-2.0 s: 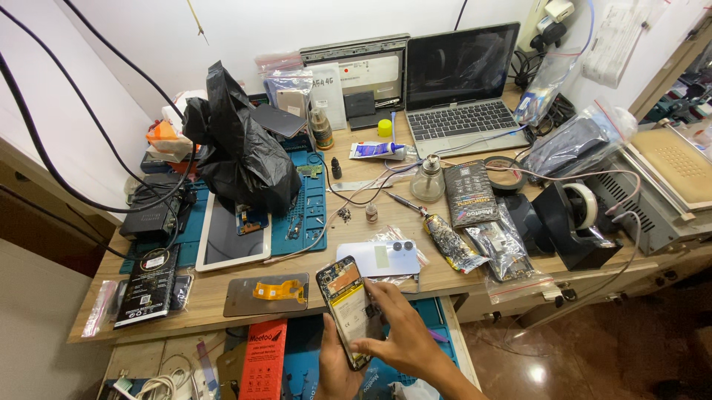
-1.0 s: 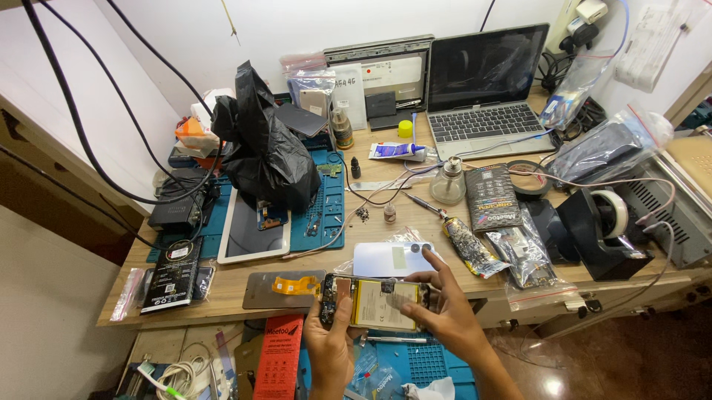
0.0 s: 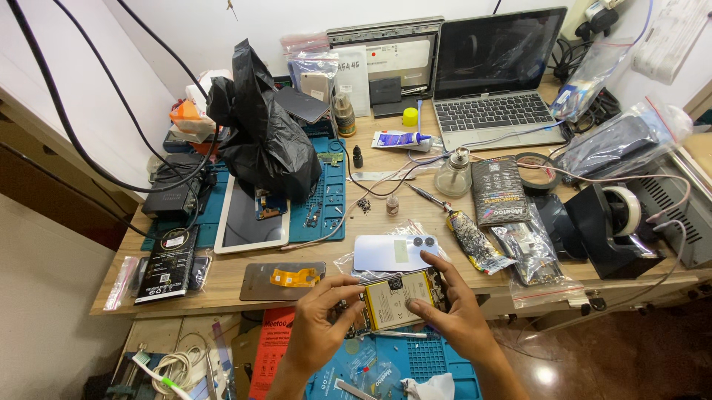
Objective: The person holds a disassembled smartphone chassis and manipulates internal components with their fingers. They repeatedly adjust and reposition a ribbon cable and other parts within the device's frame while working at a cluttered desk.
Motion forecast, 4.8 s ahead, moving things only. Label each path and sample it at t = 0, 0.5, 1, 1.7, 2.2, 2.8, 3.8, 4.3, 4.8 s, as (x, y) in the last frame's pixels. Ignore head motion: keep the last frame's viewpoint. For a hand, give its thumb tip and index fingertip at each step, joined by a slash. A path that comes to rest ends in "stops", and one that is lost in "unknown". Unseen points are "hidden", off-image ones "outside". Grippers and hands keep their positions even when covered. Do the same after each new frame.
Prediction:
open smartphone chassis with exposed battery: (392, 302) (391, 301) (390, 302) (389, 302) (387, 302) (386, 302) (386, 302) (389, 308) (382, 314)
left hand: (360, 302)/(363, 290) (361, 304)/(363, 293) (357, 300)/(360, 294) (356, 300)/(357, 294) (352, 290)/(351, 283) (356, 291)/(351, 285) (355, 291)/(352, 281) (369, 287)/(368, 278) (363, 291)/(367, 284)
right hand: (410, 303)/(422, 253) (410, 304)/(422, 255) (409, 304)/(420, 257) (409, 303)/(420, 255) (409, 304)/(420, 256) (407, 304)/(420, 256) (409, 304)/(420, 257) (385, 347)/(392, 286) (377, 347)/(371, 300)

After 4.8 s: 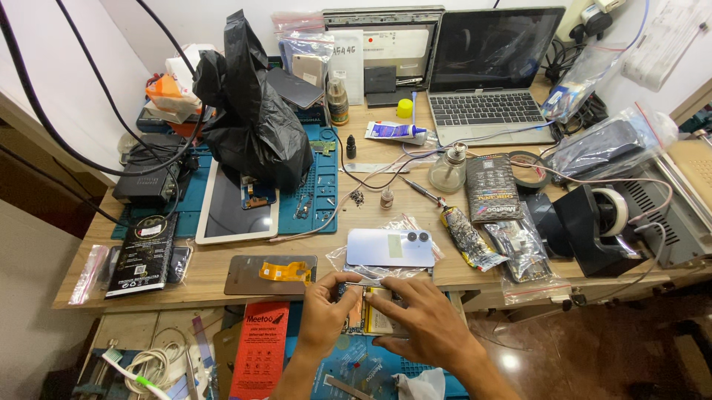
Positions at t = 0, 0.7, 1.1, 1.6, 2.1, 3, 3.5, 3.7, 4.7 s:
left hand: (358, 287)/(363, 280) (363, 296)/(366, 286) (364, 297)/(366, 287) (367, 299)/(369, 287) (368, 300)/(370, 290) stops
right hand: (372, 345)/(369, 296) (373, 350)/(372, 304) (377, 350)/(371, 303) (378, 356)/(374, 305) (379, 372)/(375, 308) (380, 372)/(378, 315) (374, 365)/(376, 313) (374, 377)/(376, 312) (380, 363)/(380, 312)

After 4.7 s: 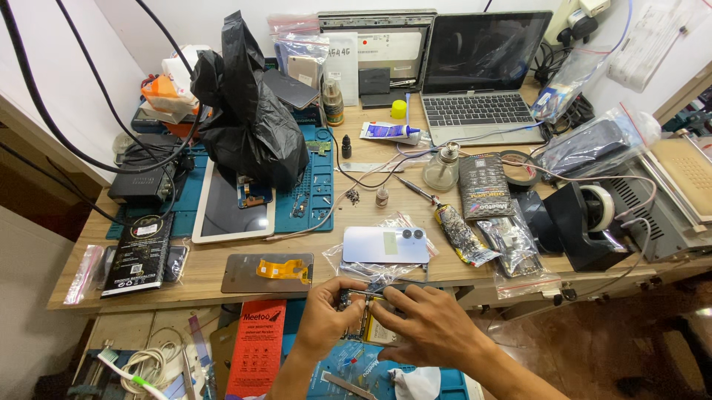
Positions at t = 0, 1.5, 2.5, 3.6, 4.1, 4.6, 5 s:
open smartphone chassis with exposed battery: (378, 318) (378, 318) (379, 316) (379, 316) (379, 313) (364, 276) (370, 290)
left hand: (365, 299)/(368, 289) (365, 301)/(367, 288) (362, 297)/(363, 286) (360, 294)/(361, 287) (359, 288)/(359, 269) (355, 290)/(378, 275) (335, 277)/(384, 268)
right hand: (376, 357)/(375, 307) (379, 355)/(372, 307) (388, 362)/(373, 295) (383, 351)/(376, 299) (381, 348)/(379, 294) (364, 306)/(380, 263) (392, 278)/(391, 254)

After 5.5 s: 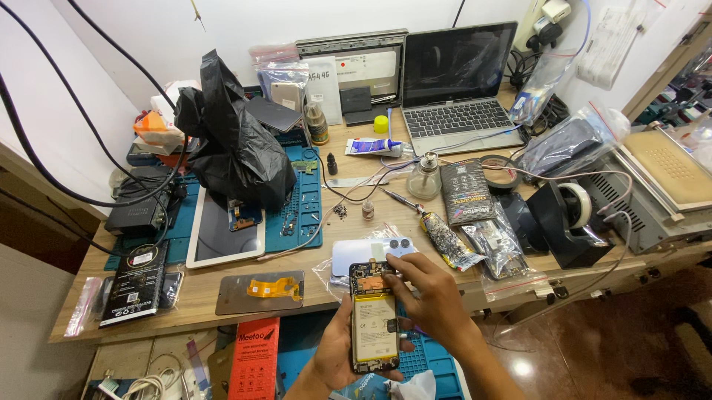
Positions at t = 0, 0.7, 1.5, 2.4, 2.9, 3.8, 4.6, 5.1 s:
open smartphone chassis with exposed battery: (374, 317) (392, 308) (393, 311) (395, 316) stops
left hand: (347, 294)/(398, 302) (364, 286)/(414, 295) (365, 294)/(409, 301) (371, 298)/(411, 308) (373, 299)/(413, 309) (374, 299)/(413, 311) (376, 300)/(414, 311) (370, 296)/(413, 302)
right hand: (387, 278)/(386, 257) (408, 268)/(405, 253) (412, 289)/(401, 260) (407, 295)/(402, 272) (410, 297)/(402, 273) (409, 298)/(399, 273) (404, 297)/(395, 267) (400, 293)/(388, 262)

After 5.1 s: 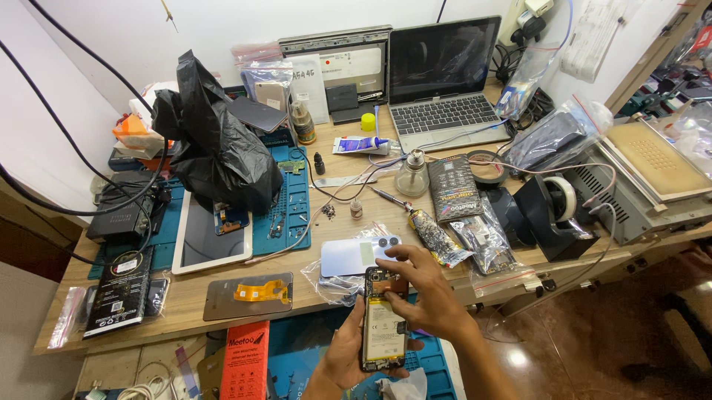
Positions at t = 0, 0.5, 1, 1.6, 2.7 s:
open smartphone chassis with exposed battery: (385, 318) (362, 304) (336, 301) (328, 298) (330, 321)
left hand: (359, 296)/(403, 300) (366, 306)/(374, 287) (303, 297)/(345, 276) (307, 298)/(339, 278) (302, 295)/(310, 263)
right hand: (388, 293)/(376, 262) (391, 287)/(391, 248) (356, 324)/(353, 294) (328, 355)/(326, 303) (354, 376)/(337, 323)

